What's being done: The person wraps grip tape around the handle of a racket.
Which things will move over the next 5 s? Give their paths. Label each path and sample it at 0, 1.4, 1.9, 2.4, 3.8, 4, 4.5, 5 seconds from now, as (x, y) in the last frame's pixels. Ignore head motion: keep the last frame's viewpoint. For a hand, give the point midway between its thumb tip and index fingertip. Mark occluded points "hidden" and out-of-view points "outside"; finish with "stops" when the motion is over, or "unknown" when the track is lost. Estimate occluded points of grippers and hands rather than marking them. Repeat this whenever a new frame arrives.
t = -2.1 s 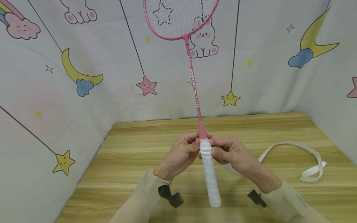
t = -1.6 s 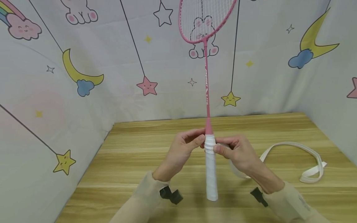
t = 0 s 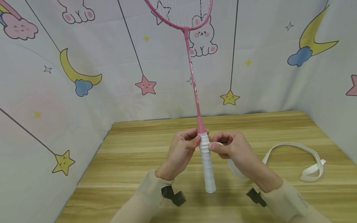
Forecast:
pink badminton racket: (194, 82) (204, 77) (200, 82) (198, 84) (199, 82) (200, 84) (198, 79) (201, 77)

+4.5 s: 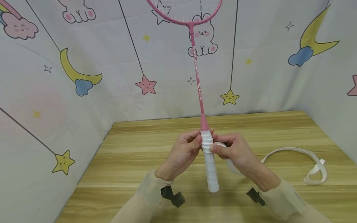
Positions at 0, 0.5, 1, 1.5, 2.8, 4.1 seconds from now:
white grip tape: (280, 149) (281, 149) (281, 148) (281, 151) (279, 155) (279, 156)

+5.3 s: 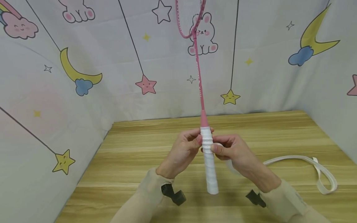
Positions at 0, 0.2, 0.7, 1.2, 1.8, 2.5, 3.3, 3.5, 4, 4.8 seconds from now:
pink badminton racket: (200, 79) (202, 79) (203, 80) (203, 79) (197, 79) (192, 77) (199, 74) (202, 74) (203, 74) (194, 78)

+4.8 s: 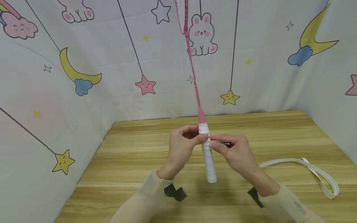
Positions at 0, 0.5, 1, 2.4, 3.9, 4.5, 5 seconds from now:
pink badminton racket: (194, 78) (188, 78) (191, 75) (197, 74) (191, 79) (186, 75) (193, 70)
white grip tape: (276, 161) (276, 164) (277, 166) (274, 168) (276, 170) (278, 171) (277, 172)

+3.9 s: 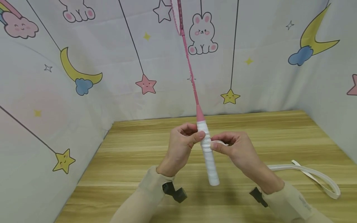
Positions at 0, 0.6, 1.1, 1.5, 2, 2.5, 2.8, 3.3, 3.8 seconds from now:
pink badminton racket: (192, 77) (186, 74) (194, 69) (193, 72) (191, 73) (192, 73) (189, 73) (191, 73) (198, 73)
white grip tape: (276, 167) (279, 169) (277, 170) (276, 169) (275, 170) (276, 170) (276, 170) (281, 173) (277, 173)
left hand: (200, 131) (203, 126) (206, 126) (206, 128) (204, 130) (203, 129) (202, 130) (204, 131) (206, 130)

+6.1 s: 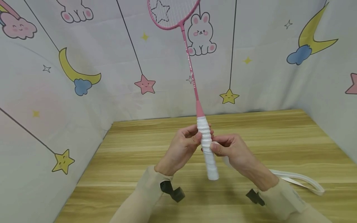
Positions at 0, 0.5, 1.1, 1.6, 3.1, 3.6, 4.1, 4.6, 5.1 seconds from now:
white grip tape: (274, 172) (270, 172) (274, 173) (276, 173) (229, 161) stops

